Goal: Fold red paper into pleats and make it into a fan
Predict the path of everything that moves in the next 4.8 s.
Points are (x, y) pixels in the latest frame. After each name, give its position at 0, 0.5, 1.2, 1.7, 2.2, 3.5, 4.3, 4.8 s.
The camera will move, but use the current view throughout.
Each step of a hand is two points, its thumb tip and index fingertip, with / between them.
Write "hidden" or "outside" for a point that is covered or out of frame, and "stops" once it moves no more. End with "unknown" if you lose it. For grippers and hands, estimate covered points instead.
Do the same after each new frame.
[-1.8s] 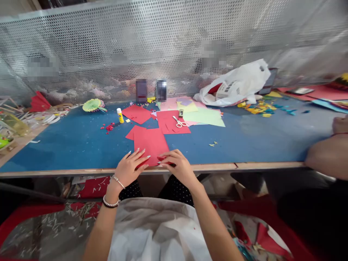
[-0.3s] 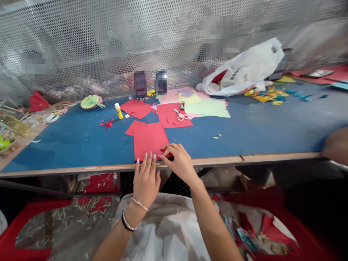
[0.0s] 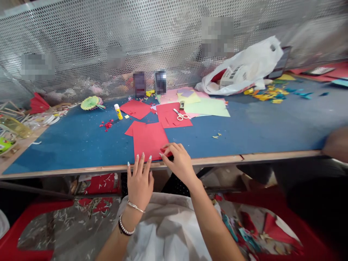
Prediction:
large red paper sheet: (151, 141) (152, 141) (151, 141) (151, 141) (152, 142) (165, 219) (158, 172) (158, 171)
left hand: (149, 173)/(152, 158) (149, 174)/(151, 160) (149, 174)/(152, 158) (148, 175)/(153, 159) (150, 166)/(154, 160) (153, 188)/(157, 191) (149, 150)/(152, 150) (143, 161)/(149, 156)
right hand: (164, 154)/(166, 156) (158, 172)/(149, 160) (176, 166)/(168, 158) (176, 166)/(168, 158) (171, 161)/(169, 161) (174, 191)/(173, 194) (166, 148)/(160, 150) (165, 156)/(160, 155)

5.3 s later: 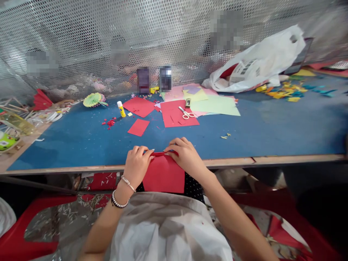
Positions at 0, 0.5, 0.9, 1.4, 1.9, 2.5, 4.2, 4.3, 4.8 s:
large red paper sheet: (164, 173) (167, 142) (163, 139) (159, 140) (158, 138) (159, 140) (162, 125) (163, 131) (165, 141)
left hand: (152, 158)/(154, 152) (158, 118)/(158, 118) (152, 118)/(151, 120) (148, 121)/(148, 121) (145, 117)/(146, 119) (148, 122)/(147, 123) unknown
right hand: (170, 151)/(165, 153) (165, 115)/(164, 116) (162, 117)/(161, 119) (161, 119)/(159, 121) (160, 118)/(159, 119) (160, 119)/(159, 121) (162, 119)/(158, 122) (161, 117)/(158, 120) (158, 119)/(158, 122)

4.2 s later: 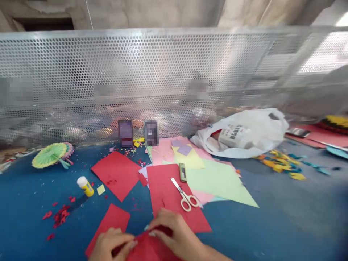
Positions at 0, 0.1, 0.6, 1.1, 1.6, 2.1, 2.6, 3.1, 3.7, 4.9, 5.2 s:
large red paper sheet: (152, 251) outside outside outside outside outside (137, 208) (139, 200) (138, 208) (138, 206) (138, 203)
right hand: (152, 230)/(146, 231) (151, 227)/(145, 228) (146, 231)/(144, 226) (145, 225)/(143, 220) (150, 217)/(150, 214) (156, 216)/(155, 213) (158, 225)/(159, 203) (157, 219)/(157, 214) (155, 224)/(154, 226) (155, 227)/(155, 229) (183, 192)/(175, 193)

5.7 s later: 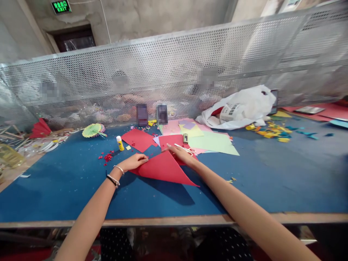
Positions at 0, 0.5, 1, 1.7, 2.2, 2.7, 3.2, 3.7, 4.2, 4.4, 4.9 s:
large red paper sheet: (164, 169) (165, 176) (165, 179) (162, 180) (160, 181) (160, 182) (160, 182) (160, 183) (164, 178) stops
left hand: (149, 159)/(148, 164) (150, 158)/(151, 161) (150, 159)/(150, 159) (148, 159)/(150, 159) (149, 159)/(152, 158) (148, 159)/(151, 161) (153, 159)/(150, 160) (154, 161)/(152, 161) (154, 158)/(153, 157) stops
right hand: (168, 144)/(165, 154) (163, 159)/(162, 161) (166, 156)/(165, 157) (166, 156)/(166, 158) (165, 160)/(164, 161) (167, 160)/(164, 161) (167, 159)/(164, 162) (165, 161)/(165, 160) (165, 155)/(162, 157) (164, 153)/(161, 155) (162, 155)/(159, 156)

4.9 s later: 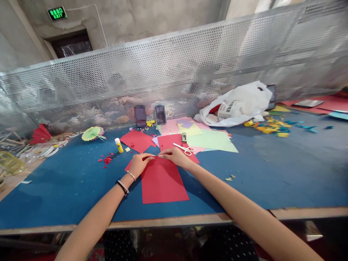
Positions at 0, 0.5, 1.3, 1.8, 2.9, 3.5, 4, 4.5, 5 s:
large red paper sheet: (163, 179) (163, 177) (164, 180) (162, 173) (164, 174) (163, 180) (145, 142) (152, 149) (153, 151)
left hand: (153, 157)/(154, 157) (151, 156)/(153, 155) (152, 157)/(153, 158) (147, 152)/(149, 152) (148, 152)/(149, 155) (150, 159)/(152, 159) (137, 150)/(138, 148) (151, 162)/(151, 162) (151, 161)/(152, 161)
right hand: (161, 156)/(158, 157) (162, 153)/(158, 155) (163, 152)/(159, 154) (165, 149)/(163, 151) (165, 149)/(162, 150) (163, 154)/(160, 154) (162, 153)/(159, 142) (161, 159)/(161, 161) (165, 157)/(162, 161)

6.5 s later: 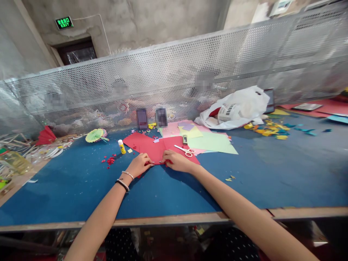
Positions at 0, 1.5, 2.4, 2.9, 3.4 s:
large red paper sheet: (154, 152) (161, 183) (163, 178) stops
left hand: (153, 165)/(153, 164) (153, 162)/(154, 164) (146, 162)/(151, 163) (146, 164)/(151, 164) (151, 161)/(152, 161)

